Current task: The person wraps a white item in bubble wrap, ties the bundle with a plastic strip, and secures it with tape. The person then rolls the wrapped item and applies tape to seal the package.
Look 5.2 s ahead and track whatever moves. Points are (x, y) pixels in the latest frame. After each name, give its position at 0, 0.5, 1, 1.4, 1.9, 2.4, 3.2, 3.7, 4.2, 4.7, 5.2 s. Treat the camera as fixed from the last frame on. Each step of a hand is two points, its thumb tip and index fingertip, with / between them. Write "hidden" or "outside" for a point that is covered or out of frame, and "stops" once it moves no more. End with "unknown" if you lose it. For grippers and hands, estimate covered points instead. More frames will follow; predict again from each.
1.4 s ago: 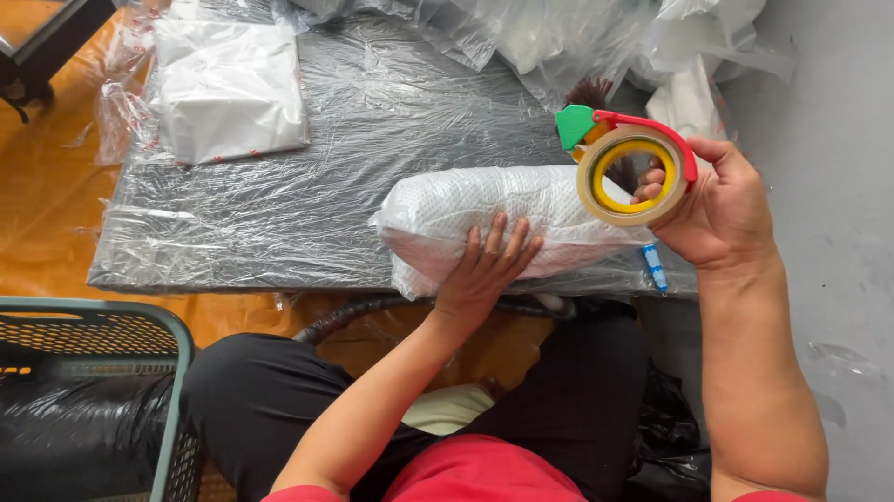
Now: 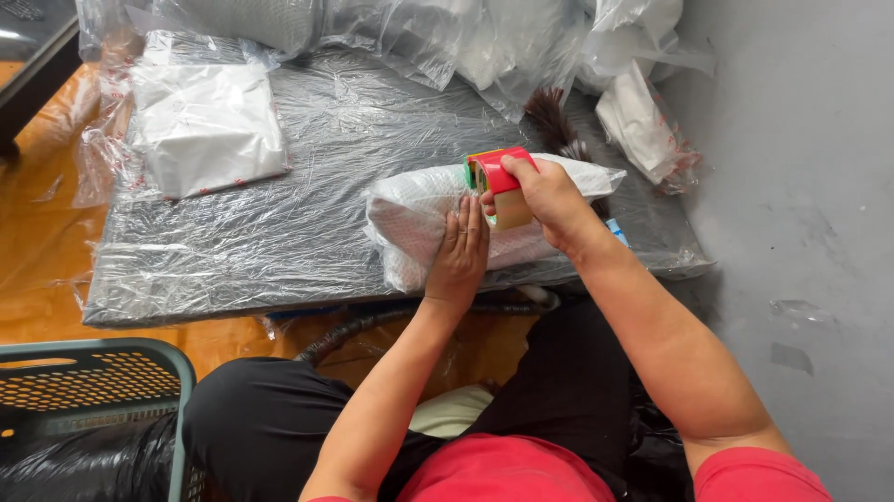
white plastic-wrapped bundle: (468, 220) (463, 198) (467, 196) (465, 197) (472, 207) (476, 206) (493, 222) (491, 217) (476, 222) (487, 220) (494, 214)
red and yellow tape dispenser: (503, 185) (523, 213) (527, 301) (517, 305) (515, 323) (513, 321) (509, 326) (493, 350) (670, 272) (667, 218) (677, 213)
left hand: (481, 239)/(486, 209) (474, 215)/(474, 187) (470, 243)/(466, 183) (478, 249)/(471, 181) (476, 270)/(478, 197) (477, 277)/(482, 199) (517, 275)/(493, 231) (517, 271)/(494, 228) (494, 281)/(487, 218) (492, 251)/(488, 217) (487, 251)/(495, 212)
right hand: (498, 157)/(494, 176) (515, 200)/(512, 213) (534, 309)/(524, 319) (530, 317)/(519, 314) (527, 337)/(518, 335) (525, 338)/(517, 339) (506, 336)/(505, 350) (498, 329)/(488, 343) (677, 277)/(676, 280) (658, 231)/(671, 237) (496, 188)/(490, 164)

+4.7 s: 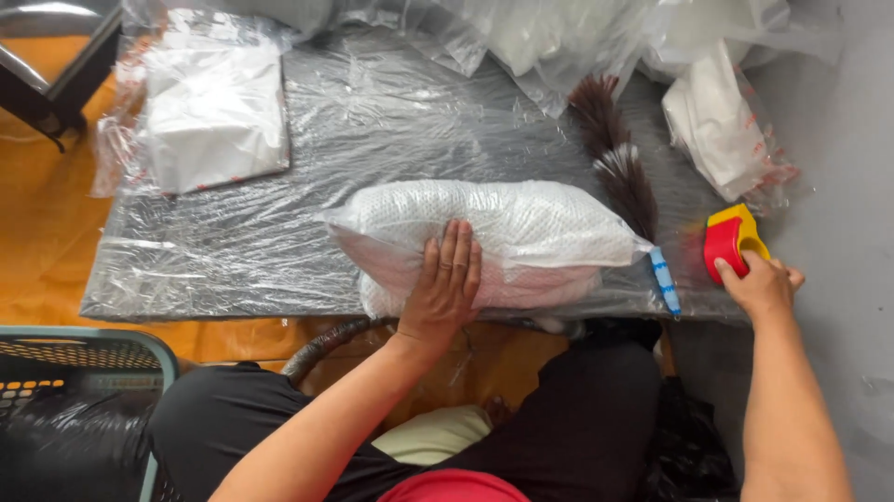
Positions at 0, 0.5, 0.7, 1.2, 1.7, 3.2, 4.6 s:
white plastic-wrapped bundle: (478, 245) (479, 245) (481, 241) (485, 246) (482, 262) (451, 223) (442, 221)
left hand: (481, 281)/(477, 244) (467, 287)/(479, 244) (464, 281)/(476, 238) (478, 292)/(479, 244) (431, 312)/(430, 234) (413, 187)/(390, 207) (440, 187)/(399, 190)
right hand: (719, 259)/(736, 267) (480, 217)/(485, 182) (442, 202)/(456, 183) (446, 209)/(470, 184) (489, 242)/(520, 219) (469, 200)/(483, 195) (471, 230)/(473, 235)

